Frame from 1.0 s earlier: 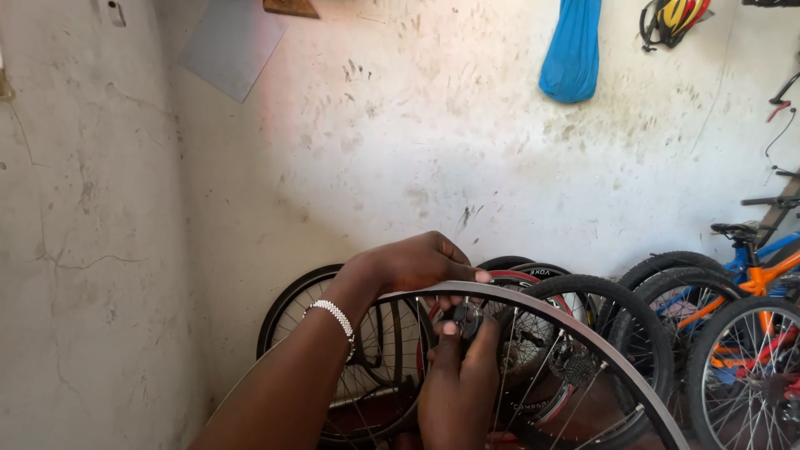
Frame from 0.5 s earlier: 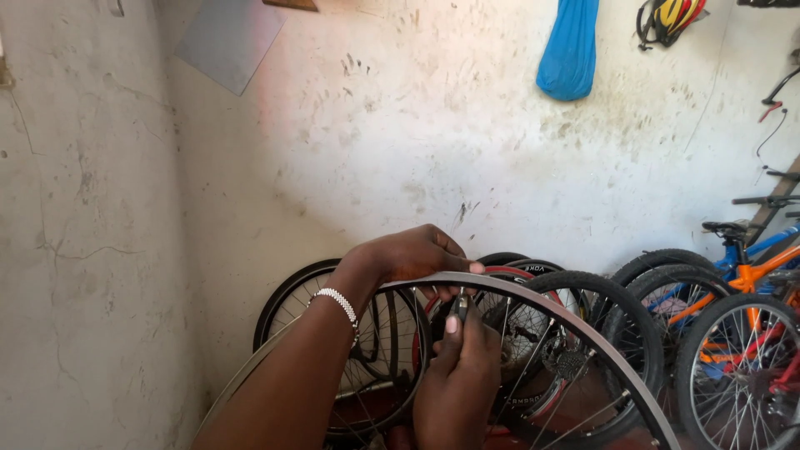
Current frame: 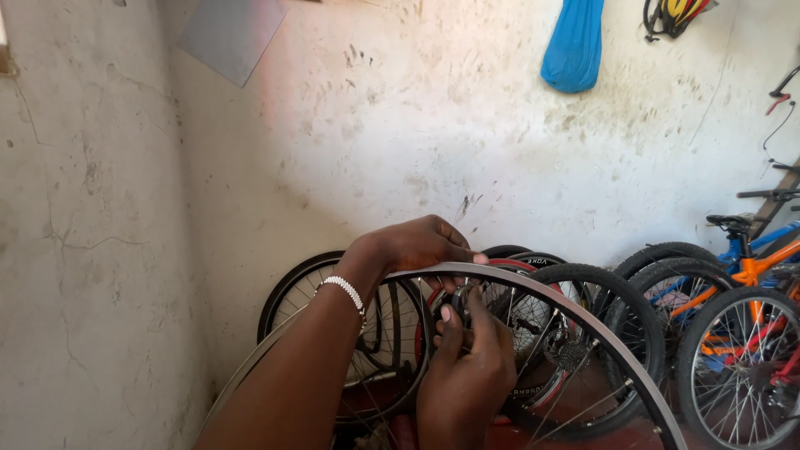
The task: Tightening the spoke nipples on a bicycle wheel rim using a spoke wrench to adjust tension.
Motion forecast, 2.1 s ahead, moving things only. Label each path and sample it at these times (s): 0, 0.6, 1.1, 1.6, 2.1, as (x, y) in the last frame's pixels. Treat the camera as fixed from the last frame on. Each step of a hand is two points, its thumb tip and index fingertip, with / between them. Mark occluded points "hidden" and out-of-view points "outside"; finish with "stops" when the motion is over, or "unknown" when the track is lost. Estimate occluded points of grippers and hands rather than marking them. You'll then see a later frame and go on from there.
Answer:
right hand: (451, 319)/(473, 294) (466, 308)/(460, 302) (448, 306)/(470, 304) (484, 299)/(446, 301) (464, 300)/(481, 296)

